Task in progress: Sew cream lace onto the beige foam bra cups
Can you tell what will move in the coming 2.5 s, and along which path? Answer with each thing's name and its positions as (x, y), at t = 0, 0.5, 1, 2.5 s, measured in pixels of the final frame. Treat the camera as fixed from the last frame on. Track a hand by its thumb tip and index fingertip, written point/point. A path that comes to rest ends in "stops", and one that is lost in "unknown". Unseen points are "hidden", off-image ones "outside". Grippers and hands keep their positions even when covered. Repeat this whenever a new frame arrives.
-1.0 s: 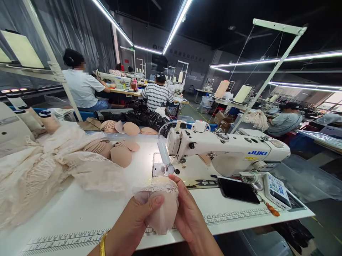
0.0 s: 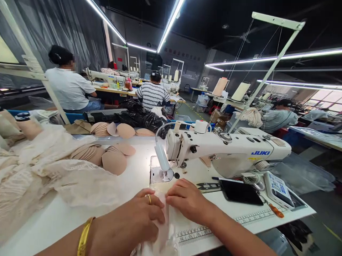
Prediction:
beige foam bra cup with cream lace attached: (162, 220) (168, 200) (169, 194) (163, 184)
left hand: (154, 241)/(147, 243) (159, 210)/(159, 210) (157, 207)/(159, 205) unknown
right hand: (169, 199)/(163, 205) (175, 184)/(167, 190) (175, 182)/(166, 184) (181, 177)/(172, 174)

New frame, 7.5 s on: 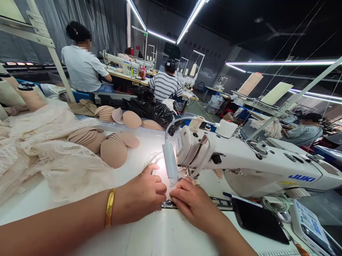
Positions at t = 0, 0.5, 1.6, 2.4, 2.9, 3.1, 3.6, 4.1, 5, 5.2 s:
beige foam bra cup with cream lace attached: (161, 174) (160, 163) (159, 157) stops
sheer cream lace piece: hidden hidden hidden outside (106, 234) (105, 230) (110, 221) outside (150, 206) (149, 206)
beige foam bra cup: hidden hidden hidden hidden hidden hidden (103, 175) (94, 242) (151, 196) (154, 194)
left hand: (162, 199)/(156, 202) (159, 183)/(157, 191) outside (82, 222)/(78, 219) (94, 164)/(97, 162) unknown
right hand: (175, 197)/(171, 201) (177, 187)/(169, 186) (153, 222)/(143, 225) (124, 218)/(127, 224) (132, 202)/(138, 210) (133, 198)/(135, 208) (146, 187)/(139, 194) (133, 229)/(127, 246) (170, 193)/(158, 196) (171, 198)/(160, 201)

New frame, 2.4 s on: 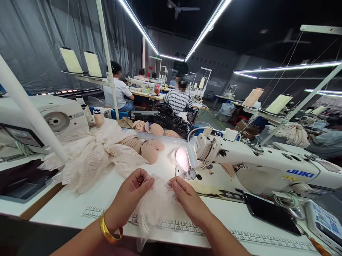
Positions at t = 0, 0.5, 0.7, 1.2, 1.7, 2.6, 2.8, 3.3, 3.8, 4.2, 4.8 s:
sheer cream lace piece: (157, 203) (159, 194) (157, 193) (160, 187) (159, 200) (179, 187) (179, 187) (180, 189) (179, 184) (178, 173) (177, 170)
beige foam bra cup: hidden hidden hidden (153, 162) (158, 191) (179, 181) (181, 180) (182, 183) (183, 179) (182, 173) (181, 171)
left hand: (155, 177)/(147, 181) (147, 155)/(146, 156) unknown
right hand: (170, 183)/(169, 190) (172, 176)/(173, 186) (172, 175)/(171, 185) (179, 169)/(172, 177) (175, 189)/(175, 195) (192, 181)/(184, 182) (193, 184)/(186, 185) (194, 186)/(186, 188) (194, 181)/(188, 180) (196, 180)/(190, 175) (198, 179)/(191, 177)

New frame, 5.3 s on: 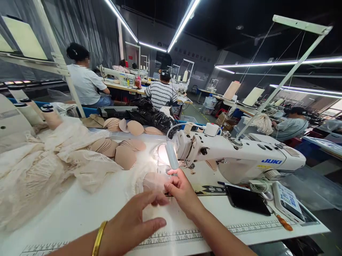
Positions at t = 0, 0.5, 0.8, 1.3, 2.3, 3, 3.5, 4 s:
sheer cream lace piece: (145, 181) (144, 207) (147, 207) (150, 205) (171, 194) (172, 190) (172, 190) (171, 184)
beige foam bra cup: (154, 184) (149, 209) (152, 209) (155, 208) (170, 187) (172, 185) (171, 186) (170, 181)
left hand: (165, 219)/(167, 204) (139, 191)/(145, 190) (144, 186)/(148, 188) (152, 189)/(157, 193) (164, 193)/(171, 196) (167, 188)/(176, 194) (165, 188)/(174, 193) (162, 185)/(168, 188)
right hand: (164, 181)/(168, 175) (160, 217)/(169, 192) (161, 218)/(169, 193) (163, 217)/(171, 193) (182, 182)/(172, 184) (180, 180)/(172, 181) (181, 180)/(173, 180) (184, 181)/(174, 178)

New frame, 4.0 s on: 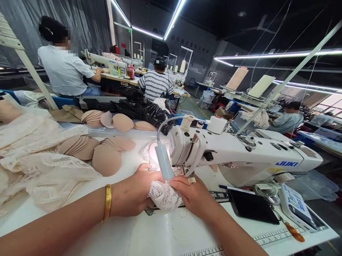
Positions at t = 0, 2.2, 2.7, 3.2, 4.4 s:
sheer cream lace piece: (164, 194) (168, 194) (168, 194) (164, 189) (164, 183)
left hand: (152, 197)/(160, 201) (160, 181)/(161, 190) (155, 194)/(158, 193) (152, 200)/(154, 203) (151, 188)/(159, 193)
right hand: (180, 188)/(168, 186) (183, 181)/(179, 179) (184, 184)/(179, 180) (181, 187)/(172, 190) (182, 184)/(173, 178)

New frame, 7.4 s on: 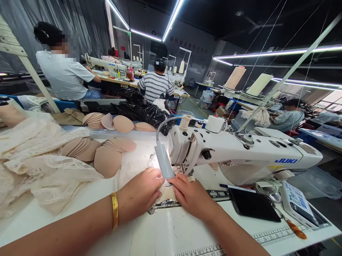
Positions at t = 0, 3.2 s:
dark metal thread snips: (218, 194) (198, 200)
left hand: (157, 190)/(160, 190) (123, 232)/(142, 200)
right hand: (177, 187)/(170, 186) (202, 206)/(196, 204)

